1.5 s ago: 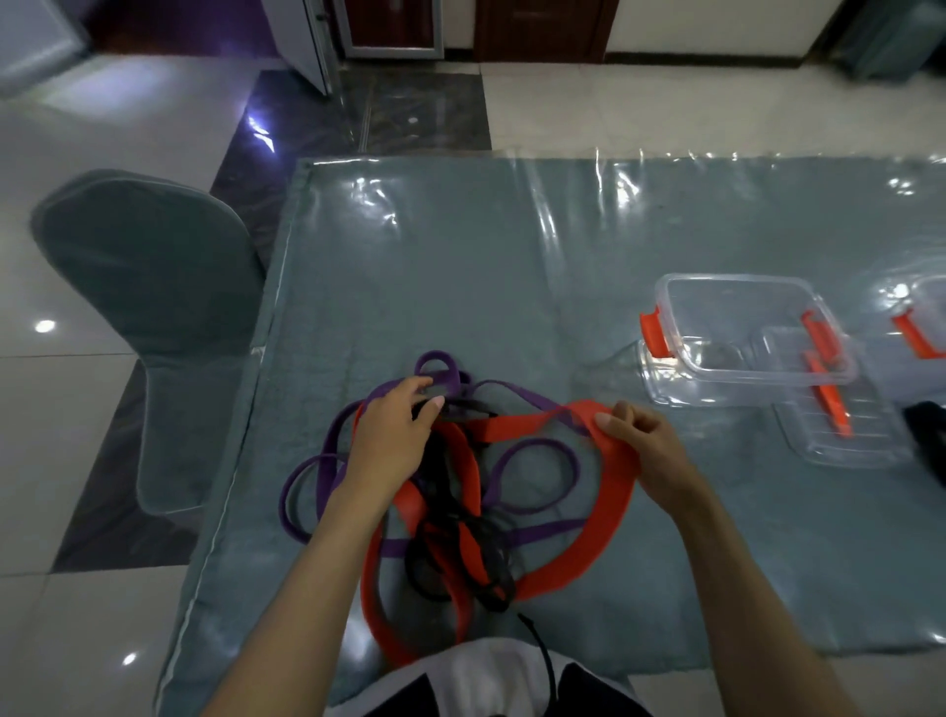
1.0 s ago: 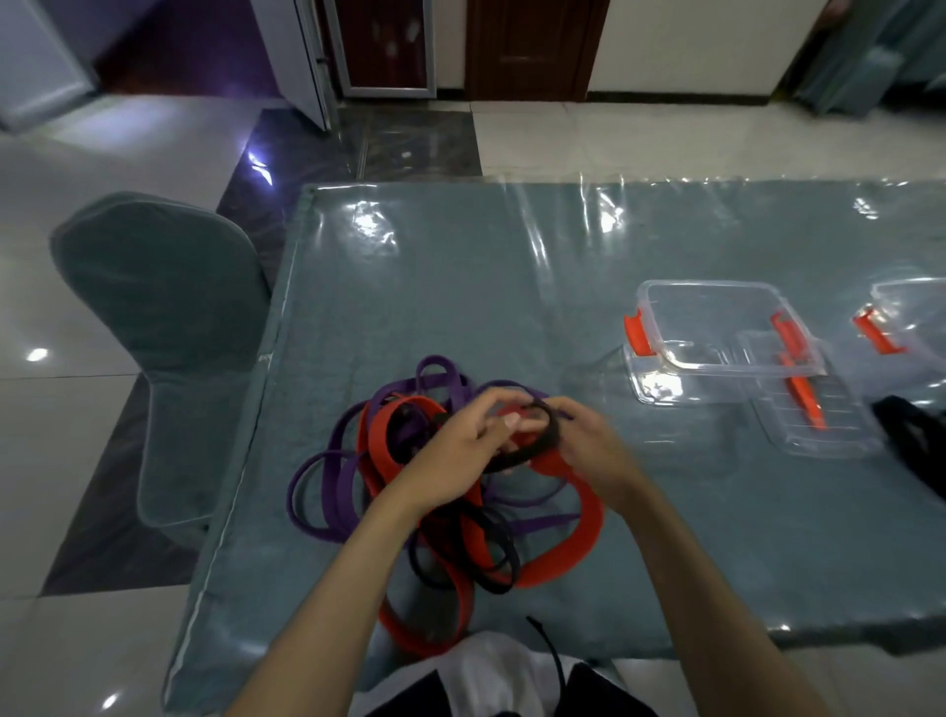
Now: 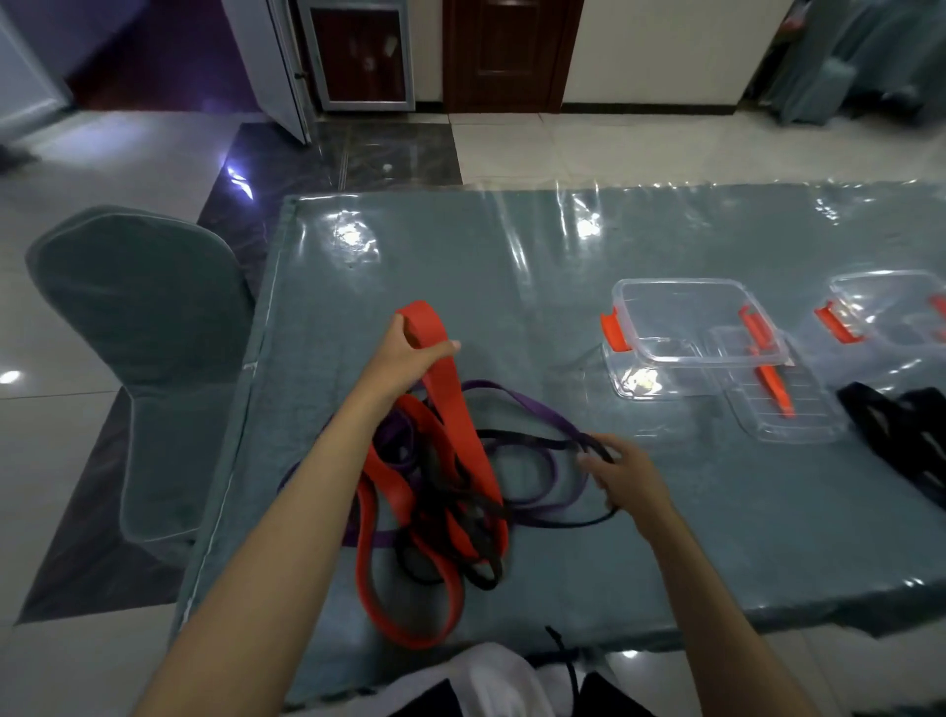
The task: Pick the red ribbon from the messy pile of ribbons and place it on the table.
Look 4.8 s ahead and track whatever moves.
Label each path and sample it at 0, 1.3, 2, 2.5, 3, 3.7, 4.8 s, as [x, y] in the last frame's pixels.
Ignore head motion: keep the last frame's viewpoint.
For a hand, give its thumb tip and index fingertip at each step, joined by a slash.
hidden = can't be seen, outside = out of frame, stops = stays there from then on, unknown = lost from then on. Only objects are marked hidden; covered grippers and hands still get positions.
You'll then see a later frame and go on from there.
red ribbon: [443, 444] [433, 435] [436, 453] [449, 474] [454, 467] [470, 438] [449, 436]
thin black ribbon: [466, 510] [506, 490] [533, 513] [481, 528] stops
left hand: [453, 343]/[429, 330] [510, 480]/[500, 480] [505, 505]/[486, 488] [490, 392]/[483, 390] [435, 440]/[436, 420] [432, 420]/[436, 384] [417, 410]/[405, 400]
right hand: [582, 459]/[580, 443] [533, 492]/[531, 481] [642, 484]/[639, 462] [540, 457]/[541, 484] [516, 411]/[506, 414] [564, 354]/[547, 389] [529, 436]/[552, 412]

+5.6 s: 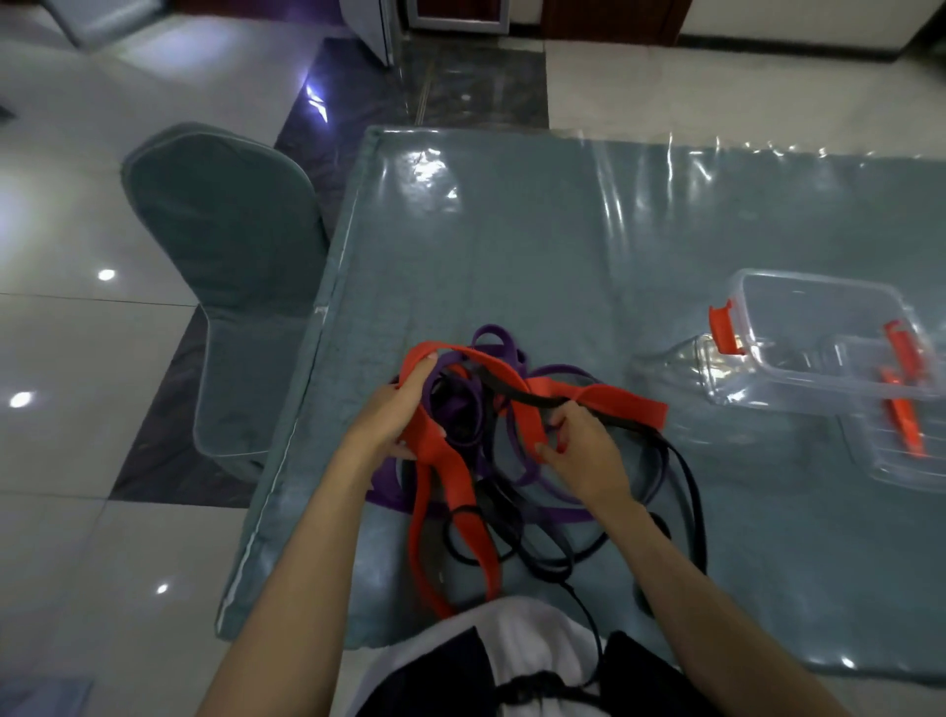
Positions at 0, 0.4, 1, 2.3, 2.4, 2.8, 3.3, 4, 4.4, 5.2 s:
red ribbon: [458, 458] [461, 483] [479, 434] [502, 447] [504, 446] [540, 466] [523, 479] stops
thin black ribbon: [532, 525] [530, 520] [584, 495] [598, 489] [600, 490] [614, 510] [620, 506] [621, 480] [600, 498] [586, 460]
left hand: [435, 351]/[441, 412] [442, 387]/[430, 365] [441, 411]/[418, 390] [430, 384]/[419, 352] [430, 388]/[419, 359] [536, 398]/[525, 397] [583, 415]/[586, 408] [542, 345]/[546, 308] [544, 407]/[547, 324] [556, 446]/[555, 443]
right hand: [538, 450]/[554, 435] [520, 537]/[517, 488] [645, 462]/[647, 422] [514, 540]/[530, 515] [514, 518]/[534, 518] [602, 430]/[601, 424] [671, 496]/[700, 477] [718, 467]/[738, 450] [599, 488]/[609, 482] [597, 394]/[600, 377]

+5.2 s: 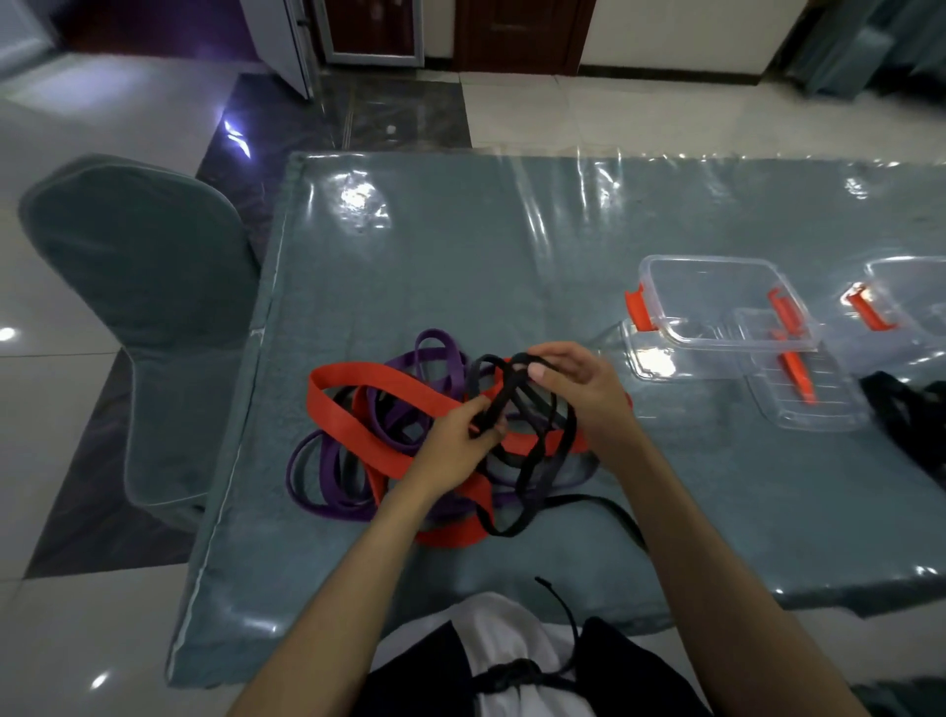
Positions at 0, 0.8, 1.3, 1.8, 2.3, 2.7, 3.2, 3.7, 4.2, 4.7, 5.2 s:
red ribbon: [429, 402] [429, 402] [429, 402] [429, 402] [429, 402] [429, 402] [429, 402] [429, 402] [429, 402] [503, 418] [471, 352]
thin black ribbon: [529, 436] [478, 483] [468, 492] [462, 457] [436, 479] [430, 491] [443, 506] [488, 470] [521, 481] [473, 468] [468, 456]
left hand: [501, 428]/[500, 425] [412, 365]/[414, 303] [412, 343]/[473, 283] [282, 345]/[302, 328] [262, 299]/[255, 275] [267, 270]/[255, 270] [321, 356]/[335, 306] [324, 322]/[334, 302] [310, 404]/[308, 373] [292, 428]/[297, 425] [392, 384]/[382, 384]
right hand: [530, 370]/[530, 354] [600, 472]/[594, 468] [527, 385]/[530, 401] [586, 319]/[579, 319] [584, 340]/[584, 348] [473, 436]/[485, 446] [471, 532]/[457, 533] [611, 513]/[590, 508] [569, 491]/[562, 482] [517, 456]/[507, 431] [494, 422]/[495, 414]

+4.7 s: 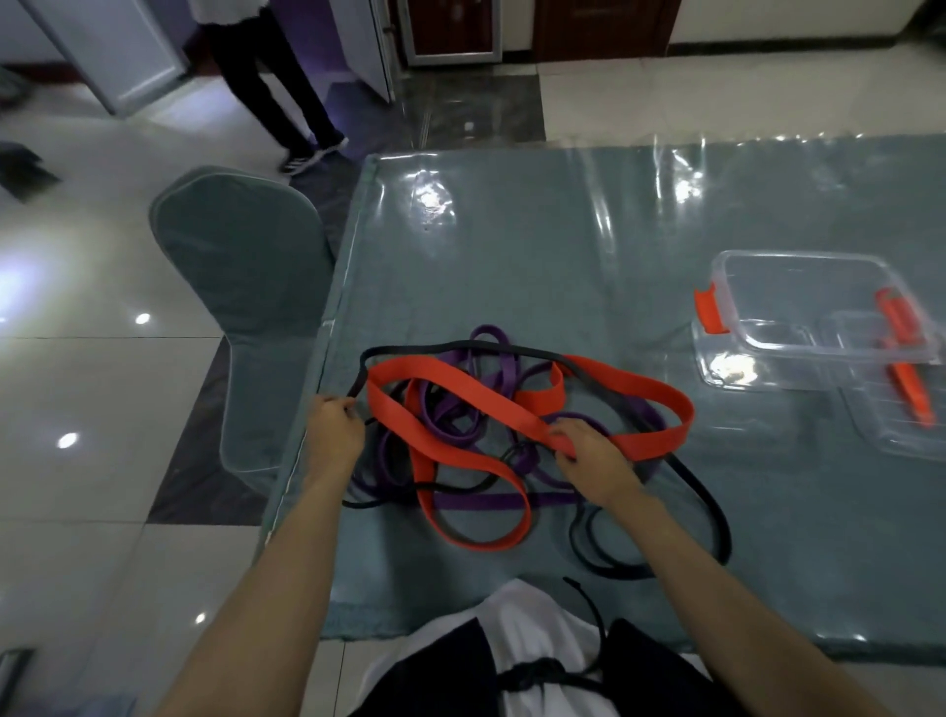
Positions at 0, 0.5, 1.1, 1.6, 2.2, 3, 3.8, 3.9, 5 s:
red ribbon: [517, 418] [519, 417] [575, 440] [578, 457] [556, 450] [586, 458] [622, 460] [619, 452] [586, 426]
thin black ribbon: [517, 466] [511, 453] [521, 461] [500, 458] [501, 429] [504, 418] [531, 395] [539, 389] [488, 396]
left hand: [349, 413]/[354, 411] [440, 377]/[431, 376] [550, 454]/[554, 442] [456, 473]/[461, 460] [432, 374]/[436, 370] [376, 328]/[386, 329] [519, 371]/[517, 366] [513, 360]/[515, 353] [487, 348]/[484, 317]
right hand: [562, 457]/[553, 432] [540, 421]/[542, 413] [653, 411]/[651, 370] [722, 484]/[717, 498] [582, 471]/[597, 414] [651, 432]/[643, 413] [698, 463]/[700, 450] [699, 448]/[703, 435] [639, 462]/[639, 436]

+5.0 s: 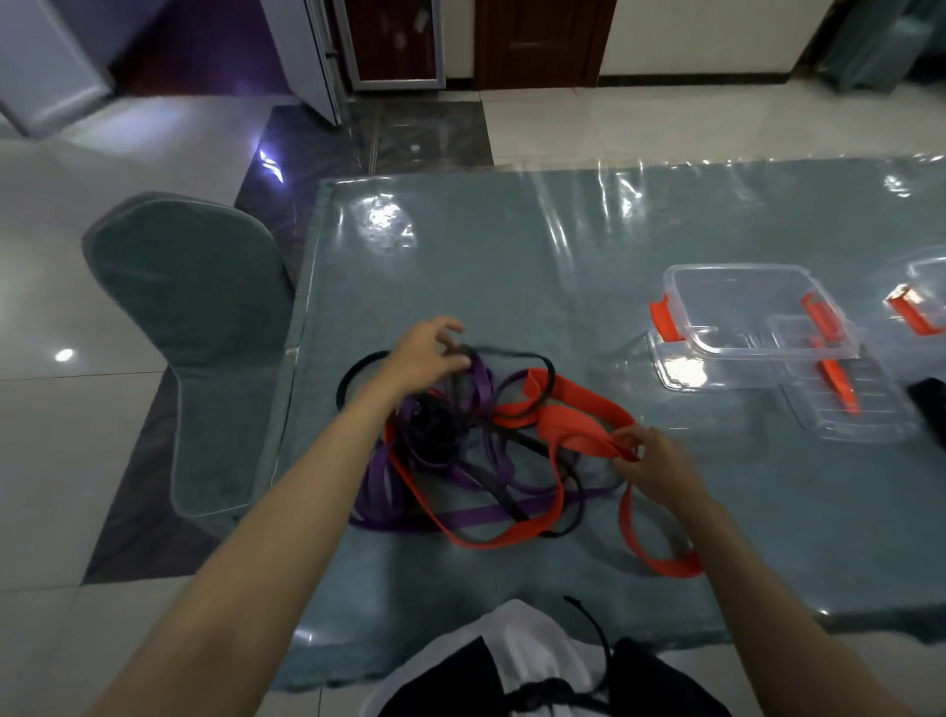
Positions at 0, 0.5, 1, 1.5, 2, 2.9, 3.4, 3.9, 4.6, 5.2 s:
red ribbon: [562, 436] [560, 432] [553, 432] [546, 432] [539, 430] [604, 446] [604, 473] [594, 471] [573, 466] [597, 452]
thin black ribbon: [466, 414] [477, 432] [465, 374] [361, 322] [356, 372] stops
purple ribbon: [443, 448] [443, 448] [443, 448] [443, 448] [443, 448] [451, 428] [448, 438] [450, 433] [446, 415] [420, 382]
left hand: [464, 367]/[459, 336] [463, 468]/[495, 415] [451, 366]/[457, 337] [357, 318]/[349, 299] [383, 395]/[374, 394] [449, 431]/[445, 414] [533, 462]/[532, 418] [521, 477]/[526, 441] [471, 436]/[470, 421] [388, 338]/[385, 337]
right hand: [616, 467]/[613, 442] [608, 467]/[603, 443] [611, 458]/[606, 444] [599, 465]/[598, 441] [578, 437]/[583, 395] [641, 423]/[622, 411] [624, 507]/[634, 489] [600, 470]/[626, 493] [590, 441]/[602, 419] [649, 420]/[639, 418]

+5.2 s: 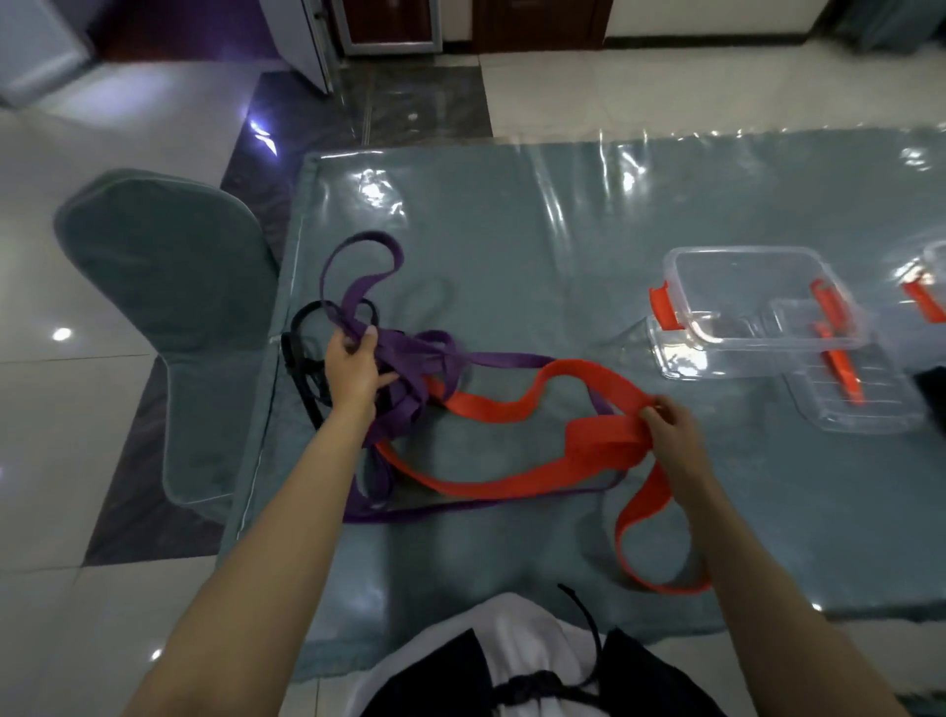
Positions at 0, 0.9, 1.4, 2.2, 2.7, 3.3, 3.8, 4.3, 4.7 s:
red ribbon: [588, 446] [635, 420] [636, 420] [586, 403] [573, 396] [556, 378] [596, 363] [534, 474] [513, 471]
purple ribbon: [402, 377] [421, 414] [415, 409] [453, 446] [457, 446] [437, 392] [435, 394] [434, 379] [434, 379]
left hand: [370, 330]/[368, 327] [504, 451]/[518, 377] [519, 396]/[529, 387] [529, 366]/[550, 316] [506, 420]/[499, 428] [412, 345]/[417, 364] [469, 446]/[457, 420] [495, 385]/[515, 412] [462, 397]/[453, 409]
right hand: [643, 415]/[632, 412] [713, 390]/[710, 384] [697, 401]/[685, 393] [582, 389]/[581, 378] [604, 339]/[577, 335] [567, 317]/[550, 335] [625, 335]/[625, 361] [525, 456]/[526, 463] [529, 488]/[522, 463]

